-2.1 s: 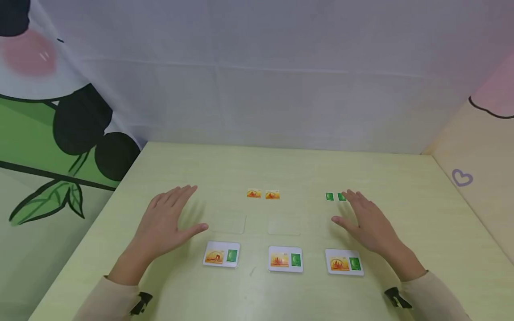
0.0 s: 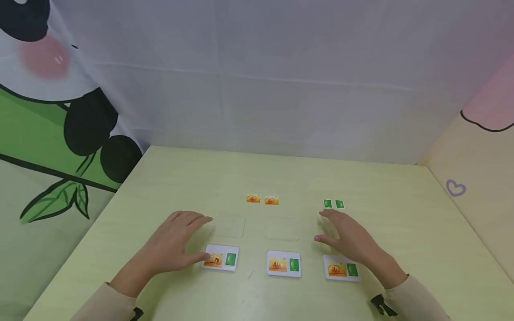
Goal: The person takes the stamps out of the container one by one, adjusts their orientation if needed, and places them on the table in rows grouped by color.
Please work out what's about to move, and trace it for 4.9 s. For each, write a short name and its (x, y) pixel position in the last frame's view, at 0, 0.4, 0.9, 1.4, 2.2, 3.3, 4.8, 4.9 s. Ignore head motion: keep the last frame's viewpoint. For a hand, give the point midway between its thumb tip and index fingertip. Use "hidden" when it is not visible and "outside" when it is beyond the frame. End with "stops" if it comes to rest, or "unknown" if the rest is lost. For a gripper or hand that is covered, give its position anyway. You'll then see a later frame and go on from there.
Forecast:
left hand: (205, 235) (204, 242) (204, 247) (206, 250) (210, 249) (212, 250) (201, 261) (201, 261)

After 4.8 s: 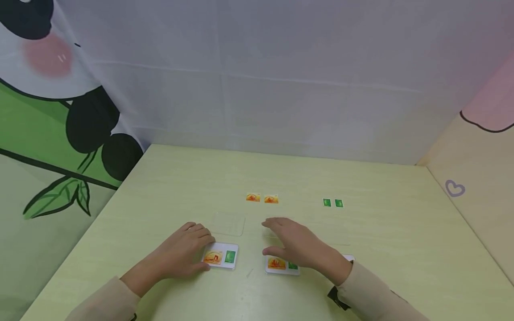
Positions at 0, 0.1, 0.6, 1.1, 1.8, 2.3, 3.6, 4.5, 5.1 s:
left hand: (206, 254) (206, 254) (206, 254) (205, 254) (206, 254) (212, 249) (216, 245) stops

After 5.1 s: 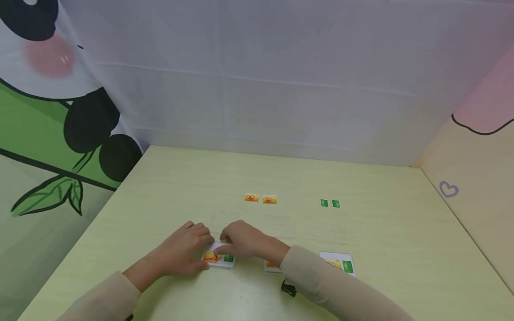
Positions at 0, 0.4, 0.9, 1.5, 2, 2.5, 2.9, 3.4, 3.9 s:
right hand: (212, 248) (212, 253) (212, 253) (204, 259) (206, 257) (207, 254) stops

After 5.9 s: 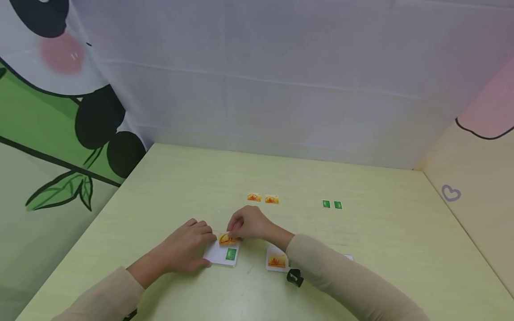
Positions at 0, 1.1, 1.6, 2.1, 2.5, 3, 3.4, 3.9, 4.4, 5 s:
orange and yellow stamp: (229, 240) (234, 228) (234, 223) (234, 217) (236, 215) (237, 210) (236, 208) (237, 203) (238, 198) (241, 191)
right hand: (223, 235) (228, 222) (230, 217) (230, 213) (231, 210) (233, 205) (232, 203) (233, 199) (235, 194) (237, 188)

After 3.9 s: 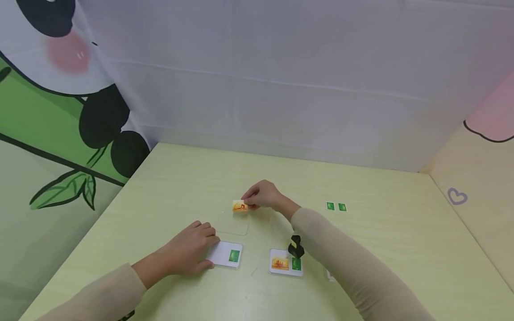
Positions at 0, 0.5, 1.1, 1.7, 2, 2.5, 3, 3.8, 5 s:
orange and yellow stamp: (240, 206) (242, 200) (245, 193) (242, 196) stops
right hand: (237, 202) (238, 197) (241, 190) (239, 193) (239, 193) (237, 194) (237, 194) (239, 195) (240, 198)

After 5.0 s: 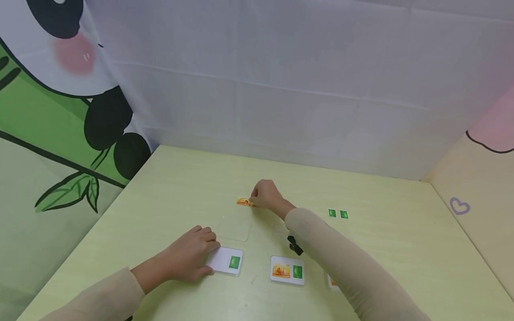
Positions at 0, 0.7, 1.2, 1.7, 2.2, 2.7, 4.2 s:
right hand: (244, 200) (249, 205) (251, 208) (250, 215) (249, 219) (249, 224) (247, 236)

